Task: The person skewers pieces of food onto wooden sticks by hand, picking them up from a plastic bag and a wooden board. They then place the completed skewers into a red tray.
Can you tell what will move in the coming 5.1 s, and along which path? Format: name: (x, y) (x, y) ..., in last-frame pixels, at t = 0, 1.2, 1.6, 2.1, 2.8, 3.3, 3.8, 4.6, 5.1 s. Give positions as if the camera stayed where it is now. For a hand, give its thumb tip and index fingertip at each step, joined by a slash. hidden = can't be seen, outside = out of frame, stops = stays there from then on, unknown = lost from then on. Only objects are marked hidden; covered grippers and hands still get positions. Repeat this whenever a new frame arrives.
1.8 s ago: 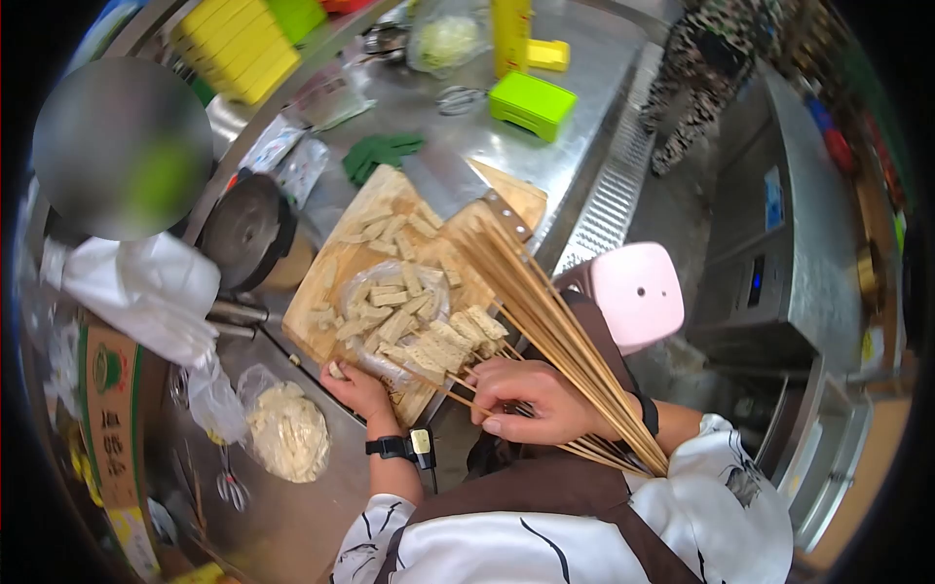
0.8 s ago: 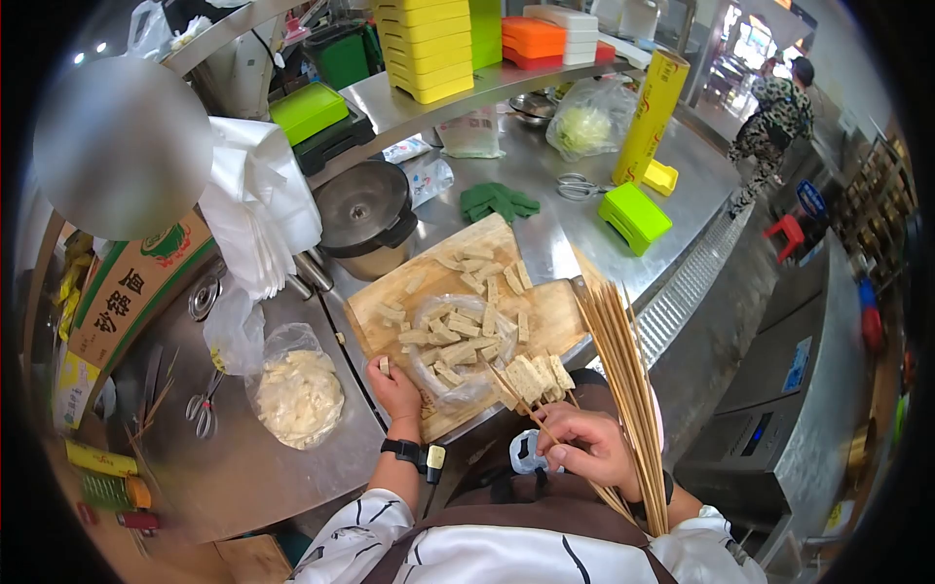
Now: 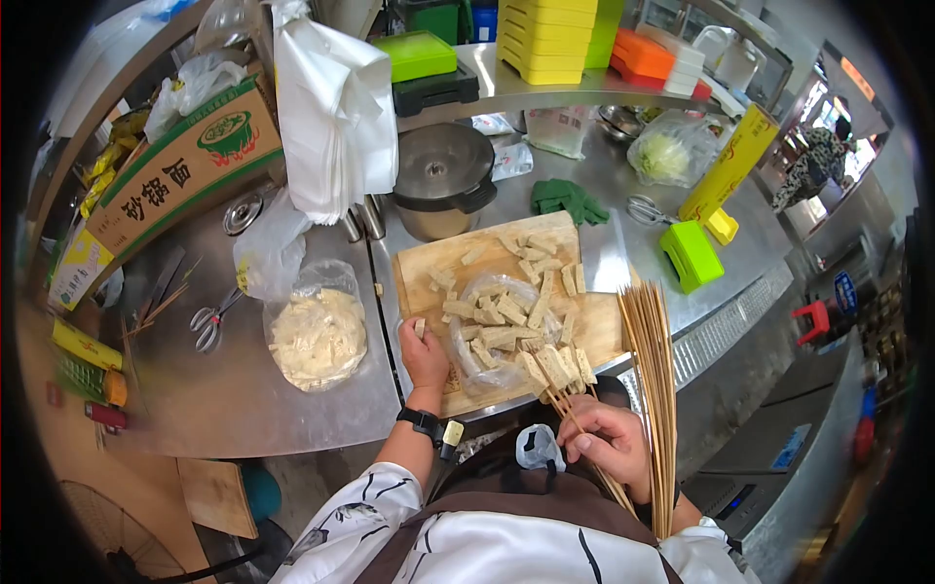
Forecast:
bundle of bare wooden skewers: (654, 394) (743, 469) (736, 497) (721, 481) (712, 442) (707, 465) (710, 517) (678, 536) (683, 532)
bunch of tofu skewers: (558, 371) (680, 411) (679, 439) (657, 428) (639, 401) (630, 418) (644, 454) (610, 471) (613, 475)
right hand: (574, 439)/(566, 437) (675, 479)/(667, 475) (673, 505)/(663, 500) (655, 492)/(645, 489) (649, 460)/(637, 459) (638, 482)/(627, 479) (631, 524)/(623, 519) (587, 540)/(579, 534) (591, 539)/(582, 534)

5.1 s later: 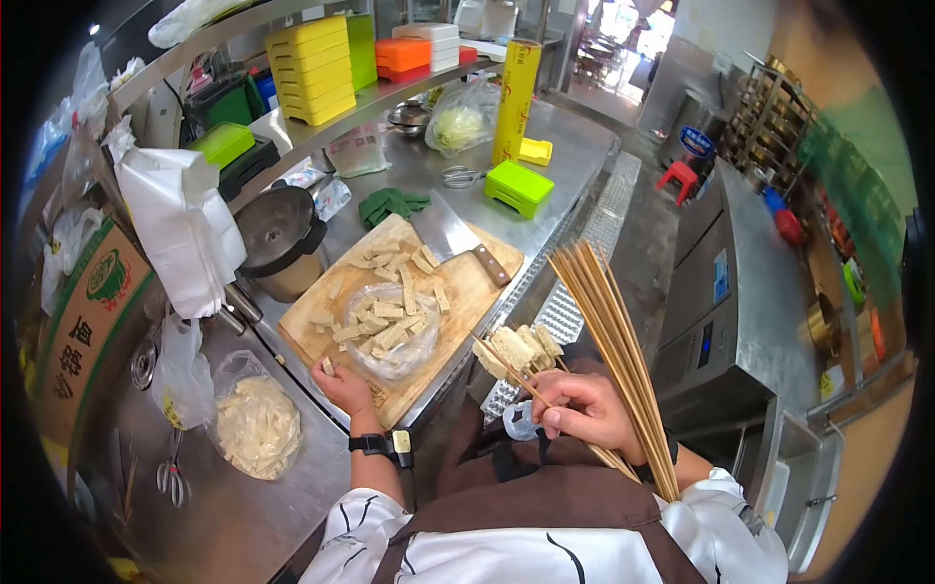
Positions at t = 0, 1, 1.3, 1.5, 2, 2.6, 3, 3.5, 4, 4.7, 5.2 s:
bundle of bare wooden skewers: (621, 358) (552, 245) (562, 289) (575, 322) (588, 325) (587, 315) (585, 310) stops
bunch of tofu skewers: (519, 353) (518, 297) (529, 332) (542, 364) (557, 368) (557, 351) (557, 344) (554, 343) (558, 334) (552, 325) (562, 329)
pale tofu strip: (327, 366) (371, 391) (438, 406) (506, 382) (528, 377) (541, 354) (542, 345) (538, 343) (547, 335) (552, 336) hidden
left hand: (335, 366)/(323, 359) (369, 376)/(362, 387) (422, 395)/(410, 396) (494, 386)/(482, 374) (521, 377)/(513, 366) (530, 356)/(529, 344) (530, 350)/(536, 334) (527, 343)/(526, 332) (537, 334)/(539, 326) (543, 333)/(543, 328) (554, 304)/(549, 303)
right hand: (547, 414)/(538, 416) (571, 300)/(568, 303) (570, 334)/(570, 338) (575, 359)/(577, 367) (587, 367)/(589, 375) (582, 355)/(584, 363) (578, 351)/(581, 359) (576, 349)/(579, 358) (574, 344)/(574, 355) (573, 337)/(569, 340) (584, 354)/(581, 357)

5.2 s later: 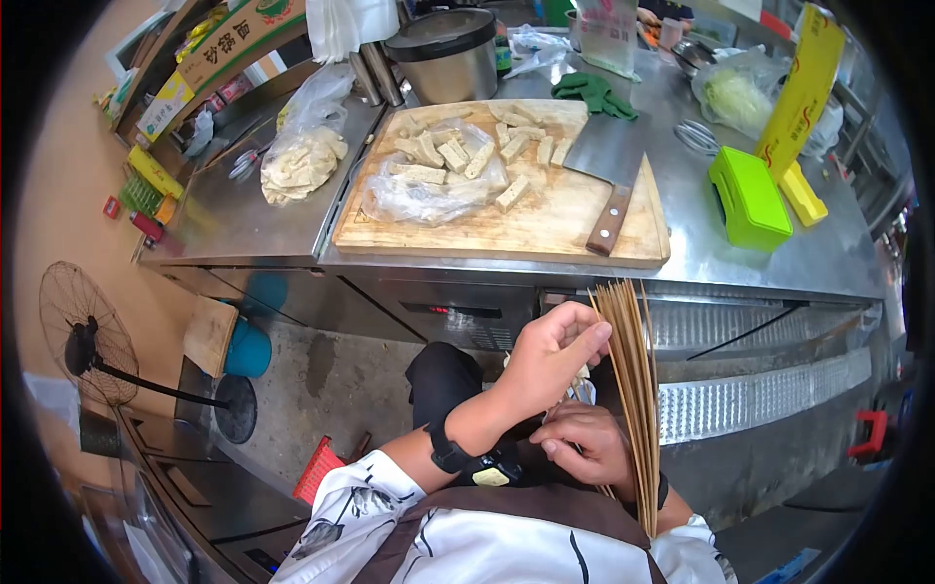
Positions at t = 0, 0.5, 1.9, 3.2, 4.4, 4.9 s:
bundle of bare wooden skewers: (636, 397) (666, 382) (664, 411) (659, 413) (647, 414) (644, 411)
bunch of tofu skewers: (576, 380) (568, 348) (566, 378) (582, 390) (567, 385) (560, 386)
pale tofu strip: (513, 191) (513, 191) (519, 314) (556, 347) (529, 335) (522, 333)
left hand: (599, 330)/(602, 325) (539, 266)/(539, 255) (502, 284)/(529, 283) (529, 315)/(567, 328) (485, 301)/(531, 317) (481, 303)/(529, 313)
right hand: (549, 440)/(539, 437) (597, 416)/(577, 423) (582, 443)/(561, 442) (581, 434)/(559, 432) (571, 438)/(548, 425) (568, 438)/(545, 430)

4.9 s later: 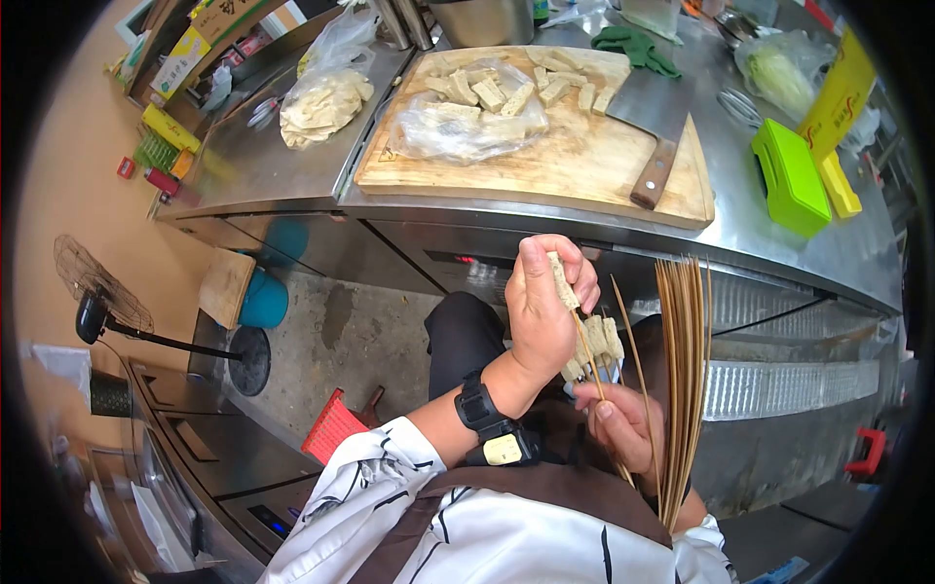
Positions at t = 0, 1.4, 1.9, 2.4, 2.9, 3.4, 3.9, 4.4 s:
bundle of bare wooden skewers: (682, 383) (689, 379) (722, 375) (703, 369) (706, 324) (743, 302) (702, 401) (696, 381)
bunch of tofu skewers: (596, 346) (604, 345) (614, 318) (606, 322) (599, 295) (629, 266) (587, 340) (591, 327)
pale tofu strip: (562, 282) (609, 327) (597, 318) hidden hidden hidden hidden hidden
pale tofu strip: hidden hidden hidden hidden hidden (454, 108) (539, 269) (558, 256)
left hand: (521, 243)/(573, 259) (600, 289)/(627, 309) (588, 283)/(601, 282) (624, 277)/(633, 262) (472, 115)/(472, 90) (460, 120)/(453, 100) (524, 244)/(550, 230) (549, 230)/(570, 220)
right hand: (600, 405)/(575, 393) (617, 388)/(593, 382) (666, 358)/(681, 315) (621, 363)/(620, 334) (617, 373)/(603, 357) (653, 341)/(633, 338) (595, 427)/(575, 406) (598, 400)/(579, 383)

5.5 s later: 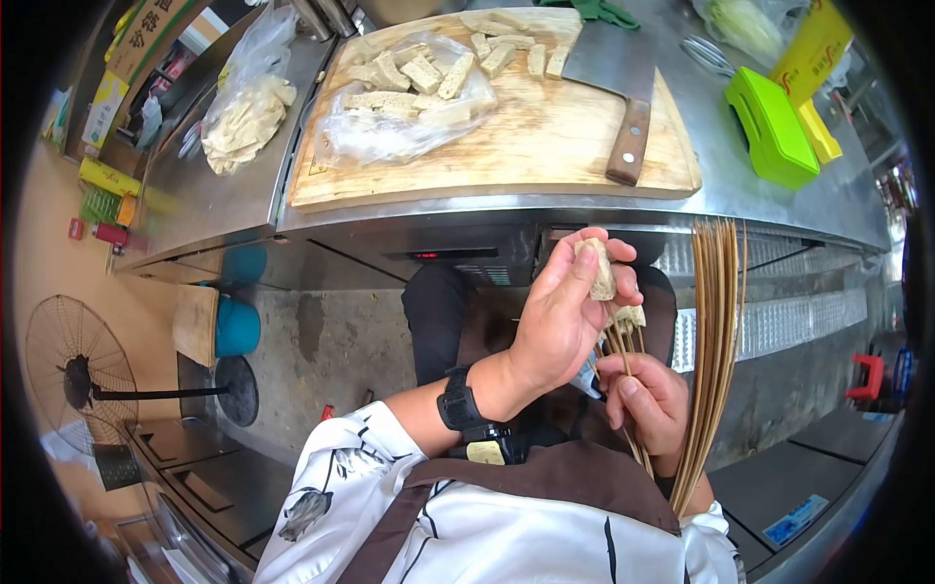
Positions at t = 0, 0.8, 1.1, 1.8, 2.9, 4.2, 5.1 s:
bundle of bare wooden skewers: (714, 362) (722, 355) (707, 368) (722, 348) (705, 334) (718, 352) (719, 349)
bunch of tofu skewers: (622, 318) (625, 294) (635, 306) (622, 325) (591, 293) (613, 295) (621, 298)
pale tofu strip: (598, 270) (600, 295) hidden hidden hidden hidden hidden
pale tofu strip: hidden hidden hidden hidden (399, 104) (574, 215) (604, 235)
left hand: (583, 247)/(606, 235) (605, 279)/(603, 259) (654, 278)/(648, 232) (628, 284)/(621, 285) (403, 121)/(387, 101) (560, 191)/(574, 173) (591, 211)/(604, 196)
right hand: (626, 378)/(599, 364) (642, 366)/(631, 336) (605, 407)/(592, 393) (670, 361)/(625, 354) (629, 368)/(605, 371) (632, 379)/(612, 389) (641, 368)/(618, 381)

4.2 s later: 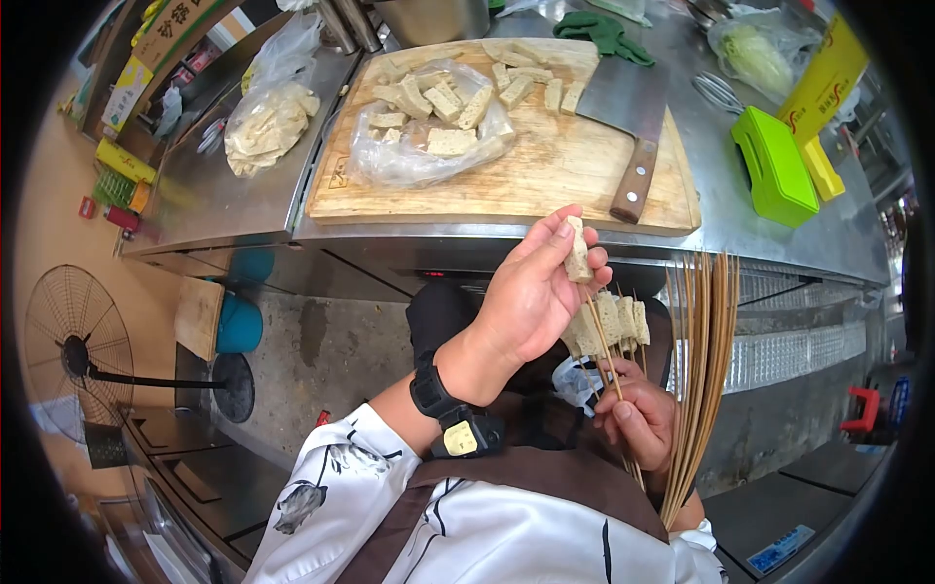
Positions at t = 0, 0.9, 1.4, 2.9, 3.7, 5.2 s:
bundle of bare wooden skewers: (703, 383) (705, 380) (705, 376) (704, 389) (710, 347) (714, 395)
bunch of tofu skewers: (608, 326) (615, 328) (620, 329) (620, 349) (607, 303) (624, 337)
pale tofu strip: (577, 250) (603, 271) (613, 283) hidden hidden hidden
pale tofu strip: (451, 143) (451, 143) (451, 143) (451, 143) (456, 145) (609, 299)
left hand: (565, 227)/(580, 211) (592, 248)/(606, 234) (604, 253)/(619, 251) (658, 307)/(664, 306) (454, 160)/(454, 139) (613, 298)/(616, 263)
right hand: (620, 403)/(601, 412) (630, 394)/(608, 405) (634, 388)/(612, 397) (627, 397)/(605, 389) (630, 376)/(615, 383) (635, 409)/(618, 421)

